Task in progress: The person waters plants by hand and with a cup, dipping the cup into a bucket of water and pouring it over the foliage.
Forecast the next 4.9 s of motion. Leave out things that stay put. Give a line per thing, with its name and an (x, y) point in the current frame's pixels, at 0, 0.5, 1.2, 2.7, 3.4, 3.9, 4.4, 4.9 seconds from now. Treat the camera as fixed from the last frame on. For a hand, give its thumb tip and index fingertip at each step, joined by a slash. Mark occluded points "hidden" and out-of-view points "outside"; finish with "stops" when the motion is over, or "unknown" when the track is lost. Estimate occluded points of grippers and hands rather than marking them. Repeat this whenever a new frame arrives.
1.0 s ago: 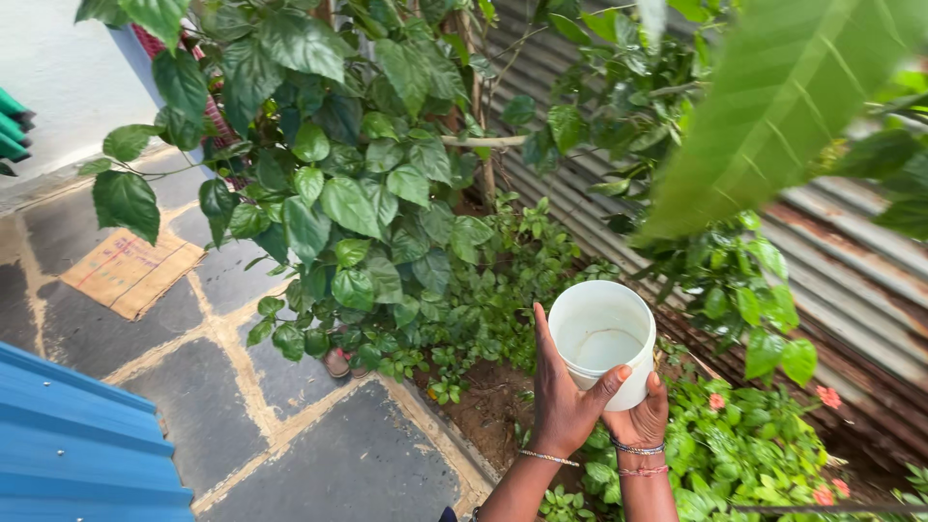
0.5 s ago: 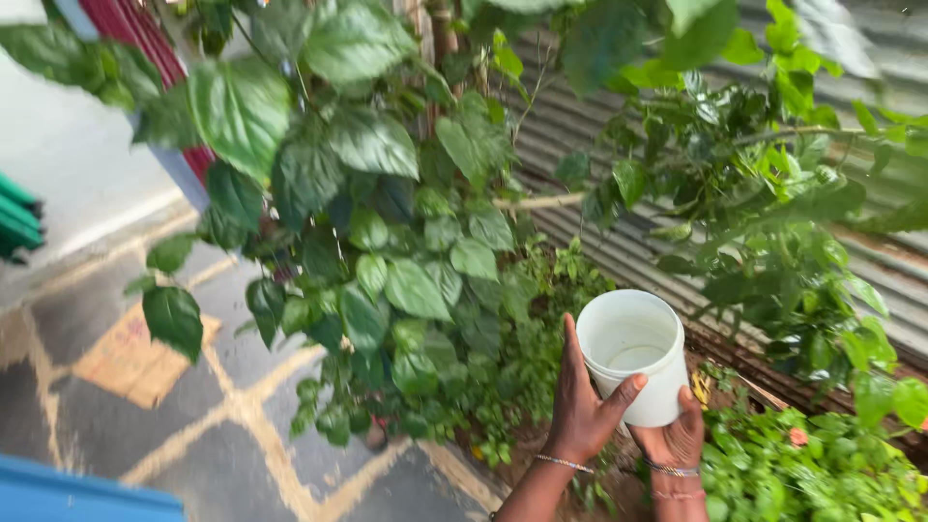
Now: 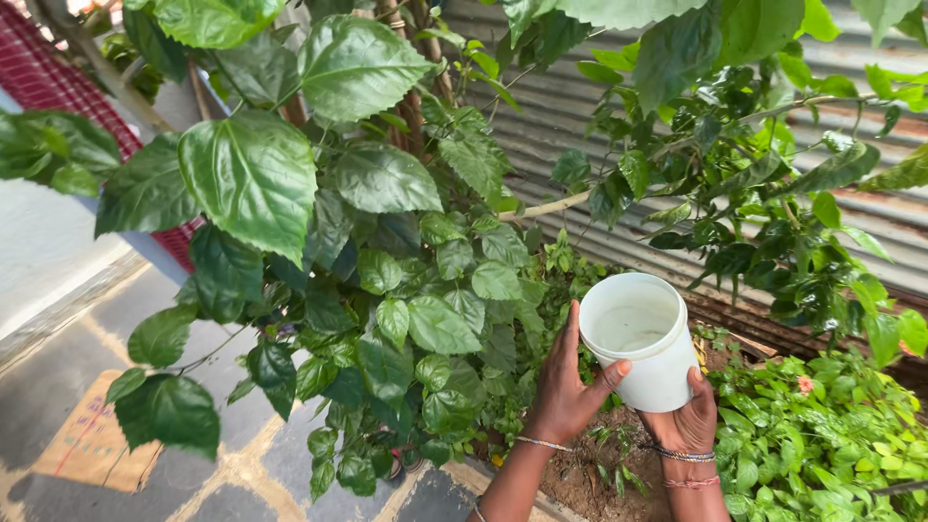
white plastic cup: (639, 341) (679, 283) (676, 241) hidden hidden hidden (633, 215) (634, 213)
left hand: (629, 365)/(569, 298) (646, 292)/(606, 244) (554, 212)/(533, 181) (531, 209)/(515, 185) (542, 182)/(527, 159) (553, 164)/(542, 138) (548, 165)/(537, 143) (548, 166)/(536, 145)
right hand: (697, 369)/(667, 328) (741, 302)/(701, 269) (723, 257)/(698, 230) (710, 227)/(706, 202) (711, 208)/(713, 187) (704, 207)/(709, 189) (686, 190)/(696, 169) (688, 188)/(698, 170)

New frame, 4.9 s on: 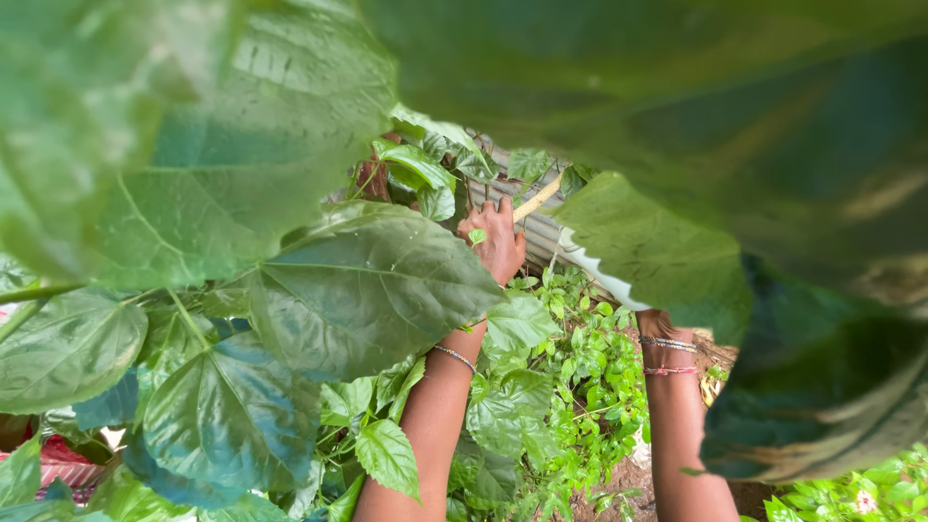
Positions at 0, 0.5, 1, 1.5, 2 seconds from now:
right hand: (677, 265)/(679, 242) (701, 256)/(686, 234) (682, 259)/(682, 225) (667, 257)/(672, 229) (664, 262)/(670, 234)

